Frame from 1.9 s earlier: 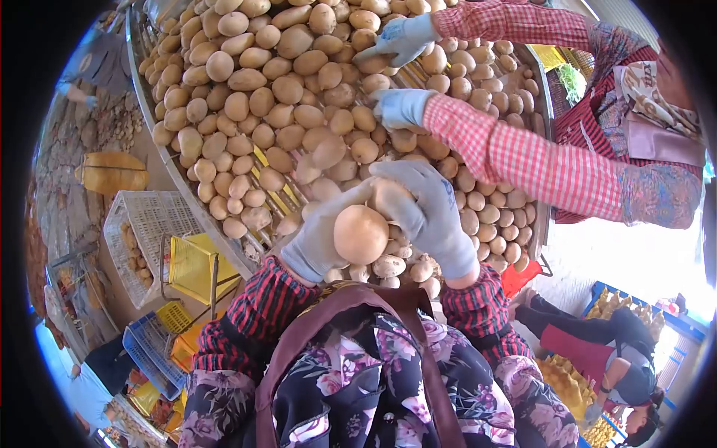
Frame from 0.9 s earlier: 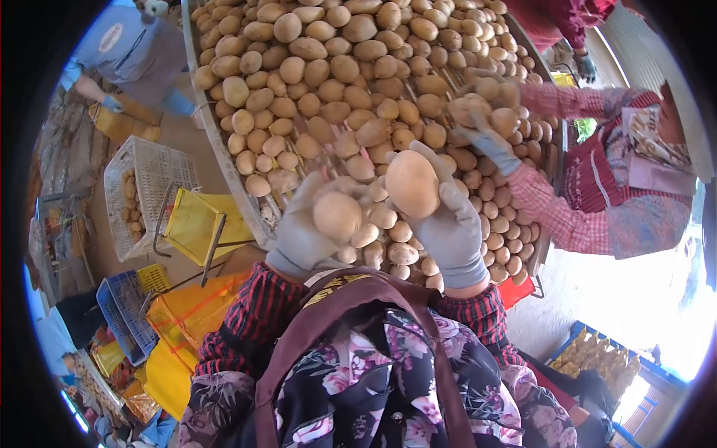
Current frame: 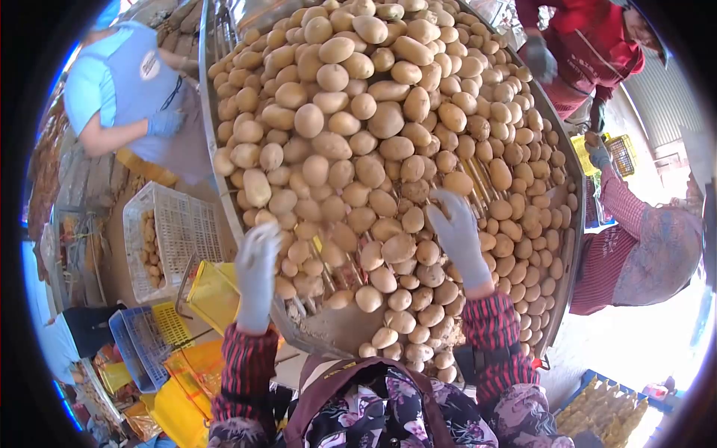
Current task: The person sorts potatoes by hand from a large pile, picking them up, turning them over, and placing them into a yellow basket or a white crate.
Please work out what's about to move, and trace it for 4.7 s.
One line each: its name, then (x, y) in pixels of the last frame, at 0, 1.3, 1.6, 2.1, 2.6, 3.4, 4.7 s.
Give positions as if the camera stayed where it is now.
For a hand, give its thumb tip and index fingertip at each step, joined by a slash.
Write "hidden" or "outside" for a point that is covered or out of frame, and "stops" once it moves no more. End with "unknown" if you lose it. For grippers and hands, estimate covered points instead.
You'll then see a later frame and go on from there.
large rough brown potato: hidden (384, 142) (404, 188) (384, 303) (211, 364) (179, 368) hidden
left hand: (271, 239)/(270, 224) (375, 214)/(368, 190) (382, 209)/(378, 194) (344, 279)/(397, 271) (205, 383)/(212, 313) (168, 377)/(171, 360) (332, 134)/(331, 117)
right hand: (429, 212)/(436, 190) (388, 157)/(383, 125) (399, 213)/(406, 167) (414, 287)/(386, 264) (212, 406)/(206, 320) (185, 337)/(182, 321) (396, 144)/(408, 116)

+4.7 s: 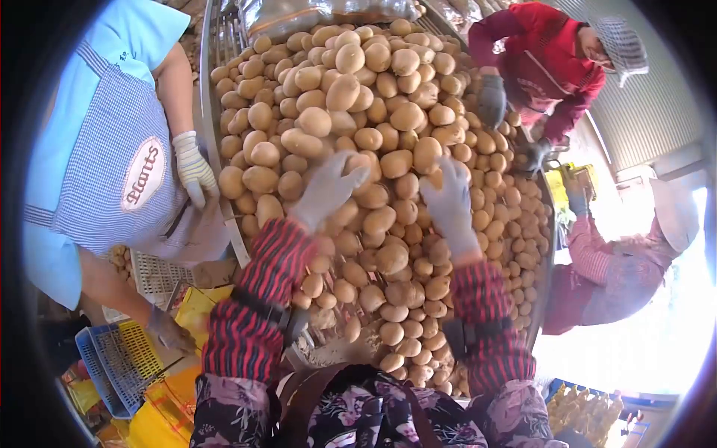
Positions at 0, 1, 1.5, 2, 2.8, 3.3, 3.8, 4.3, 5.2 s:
round tan potato: (358, 168) (318, 309) (157, 330) (131, 364) hidden hidden hidden hidden hidden
long oval potato: (439, 177) (409, 293) (283, 326) (245, 332) (209, 405) (230, 417) (260, 412) (239, 401) (261, 410)
left hand: (363, 173)/(358, 154) (293, 287)/(330, 282) (145, 328)/(150, 320) (132, 367)/(129, 360) (186, 399)/(194, 378) (214, 424)/(228, 407) (225, 407)/(241, 401) (205, 394)/(224, 380) (228, 401)/(241, 400)
right hand: (422, 190)/(436, 165) (431, 270)/(390, 267) (280, 311)/(267, 302) (238, 332)/(232, 312) (211, 413)/(176, 393) (248, 433)/(220, 376) (245, 393)/(229, 379) (232, 400)/(201, 379) (241, 397)/(228, 386)

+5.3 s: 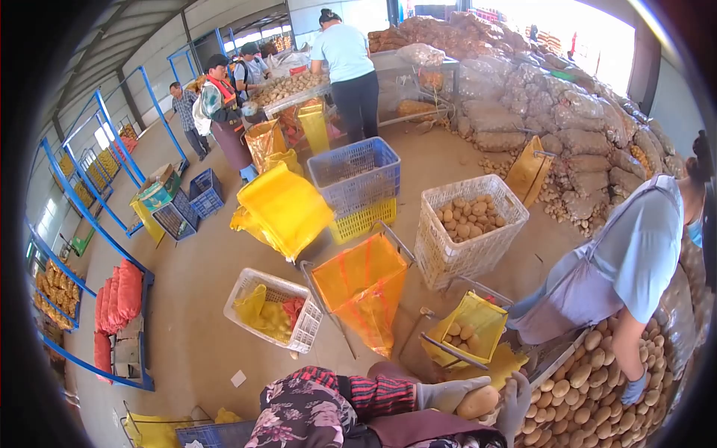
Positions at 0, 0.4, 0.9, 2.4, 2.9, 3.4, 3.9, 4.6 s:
long oval potato: (478, 402) (481, 367) (507, 354) hidden hidden hidden hidden hidden
smooth oval potato: hidden hidden hidden hidden (577, 439) (586, 439) (584, 415) (570, 441)
large lumpy potato: hidden hidden hidden hidden outside outside (598, 416) (591, 434)
egg-shaped tan potato: hidden hidden hidden hidden hidden hidden (626, 428) outside
left hand: (492, 378)/(497, 400) (486, 342)/(497, 362) (516, 349)/(523, 361) (595, 430)/(607, 420) (590, 426)/(585, 441) (603, 430)/(595, 442) (603, 396)/(597, 421) (598, 423)/(587, 440)
right hand: (507, 383)/(511, 373) (527, 389)/(532, 378) (513, 434)/(516, 427) (600, 434)/(608, 433) outside outside/(609, 441) (622, 430)/(631, 426) outside

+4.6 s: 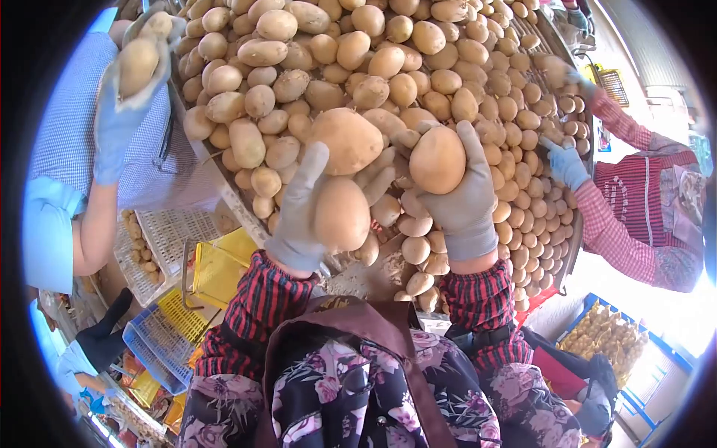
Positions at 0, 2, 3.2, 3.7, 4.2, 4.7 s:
smooth oval potato: (341, 215) (258, 343) hidden hidden hidden hidden
large lumpy potato: (345, 141) (230, 344) hidden hidden hidden hidden
smooth golden potato: hidden hidden hidden hidden (334, 75) (262, 121)
left hand: (315, 139)/(366, 135) (250, 355)/(238, 319) outside (370, 91)/(362, 56) (275, 67)/(324, 57) (227, 112)/(261, 92)
right hand: (460, 143)/(429, 125) (385, 306)/(361, 288) (386, 284)/(380, 266) (419, 94)/(417, 73) (343, 37)/(337, 27) (324, 34)/(314, 12)

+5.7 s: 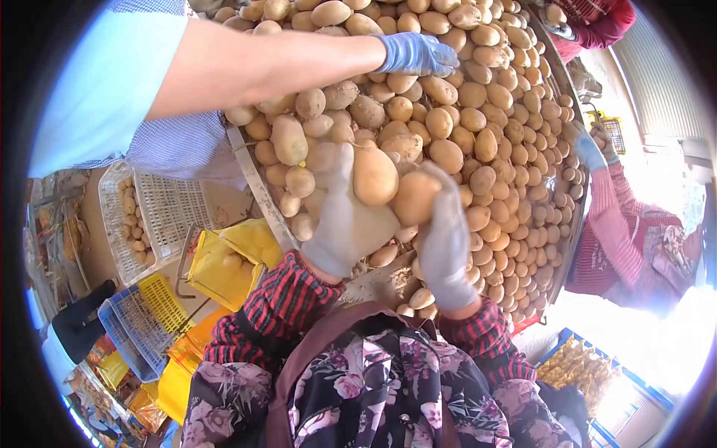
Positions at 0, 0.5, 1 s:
smooth golden potato: (374, 175) (384, 216) (377, 250)
round tan potato: (417, 196) (389, 249) (401, 275)
left hand: (358, 153)/(386, 151) (392, 222)/(404, 211) (367, 224)/(408, 246)
right hand: (443, 188)/(429, 168) (406, 226)/(400, 195) (425, 131)/(414, 110)

